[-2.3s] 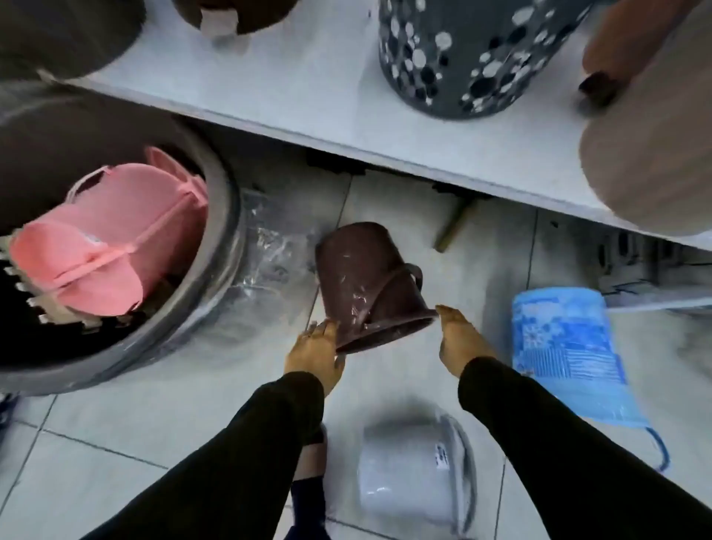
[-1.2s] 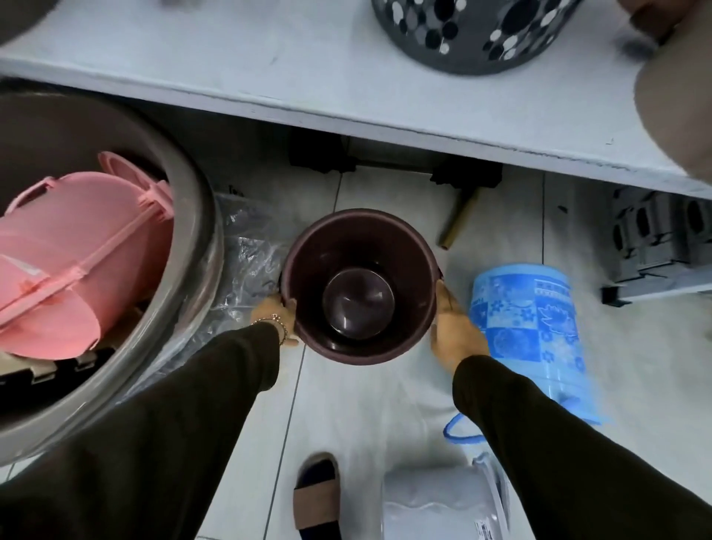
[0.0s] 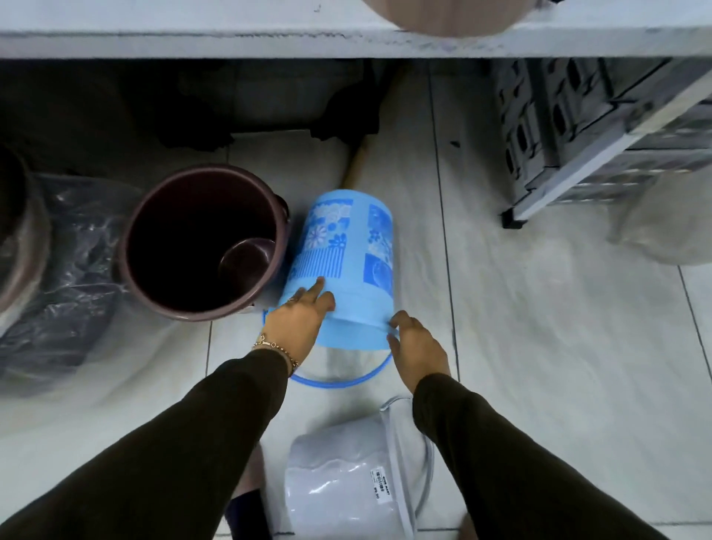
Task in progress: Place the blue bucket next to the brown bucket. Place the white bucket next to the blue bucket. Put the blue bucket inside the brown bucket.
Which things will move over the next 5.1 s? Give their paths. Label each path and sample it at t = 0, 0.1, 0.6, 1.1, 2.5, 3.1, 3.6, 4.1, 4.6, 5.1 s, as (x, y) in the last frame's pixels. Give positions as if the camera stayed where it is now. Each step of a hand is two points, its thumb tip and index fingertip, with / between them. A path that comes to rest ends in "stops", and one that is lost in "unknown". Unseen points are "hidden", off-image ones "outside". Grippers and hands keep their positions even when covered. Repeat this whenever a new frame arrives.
blue patterned bucket: (343, 271) (366, 272) (493, 265) (495, 250) (495, 250) (495, 250) (499, 247) (498, 276) outside (85, 251)
small white-grey bucket: (349, 477) (349, 477) (349, 477) (349, 477) (366, 439) (372, 454) stops
left hand: (311, 312)/(328, 300) (331, 298)/(341, 284) (426, 268)/(418, 255) (449, 274)/(410, 263) (290, 535)/(302, 529) (397, 376)/(374, 341) (454, 288)/(429, 264) (387, 359)/(359, 320) (5, 396)/outside (119, 326)/(111, 308)
right hand: (395, 332)/(397, 316) (421, 314)/(421, 296) (543, 304)/(569, 264) (565, 310)/(587, 276) outside (542, 394)/(564, 375) (517, 313)/(509, 310) (598, 349)/(634, 299) (180, 272)/(247, 161) (223, 280)/(258, 233)

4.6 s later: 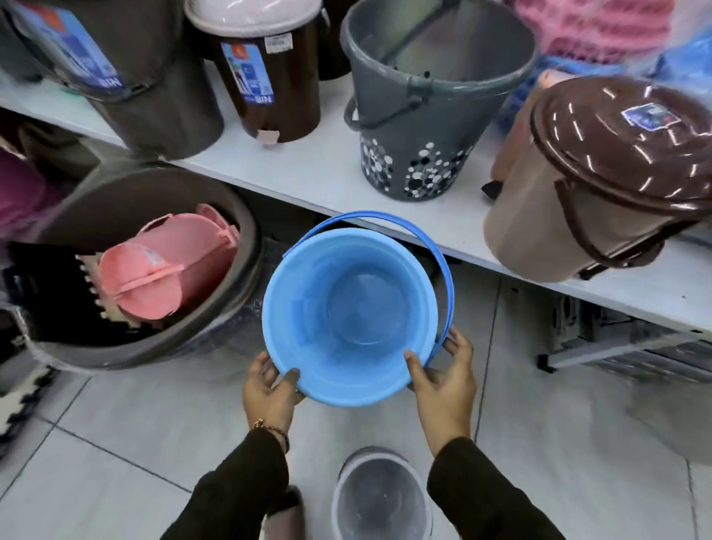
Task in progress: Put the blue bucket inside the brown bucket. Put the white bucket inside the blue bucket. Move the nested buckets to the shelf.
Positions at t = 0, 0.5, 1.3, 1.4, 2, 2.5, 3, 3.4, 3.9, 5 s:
brown plastic bucket: (338, 310) (338, 310) (338, 310) (338, 310) (338, 310) (338, 310) (336, 352) (335, 390) hidden (281, 294)
blue patterned bucket: (350, 316) (318, 309) (329, 375) (329, 375) (329, 375) (329, 375) (329, 375) (316, 313) (304, 343) hidden
small white-grey bucket: (382, 498) (382, 498) (382, 498) (382, 498) (435, 458) (335, 313) (328, 330) (331, 331) (332, 346) hidden
left hand: (292, 371)/(273, 349) (291, 344)/(284, 331) (337, 468)/(318, 443) (350, 510)/(329, 486) (385, 494)/(375, 453) (283, 351)/(277, 319) (291, 343)/(273, 322) (294, 338)/(289, 340) (285, 361)/(279, 357) unknown
right hand: (403, 355)/(440, 323) (361, 342)/(388, 323) (413, 492)/(434, 477) (416, 538)/(437, 529) (489, 502)/(493, 488) (378, 338)/(391, 323) (357, 346)/(393, 335) (359, 345)/(371, 346) (372, 372)/(393, 356) unknown

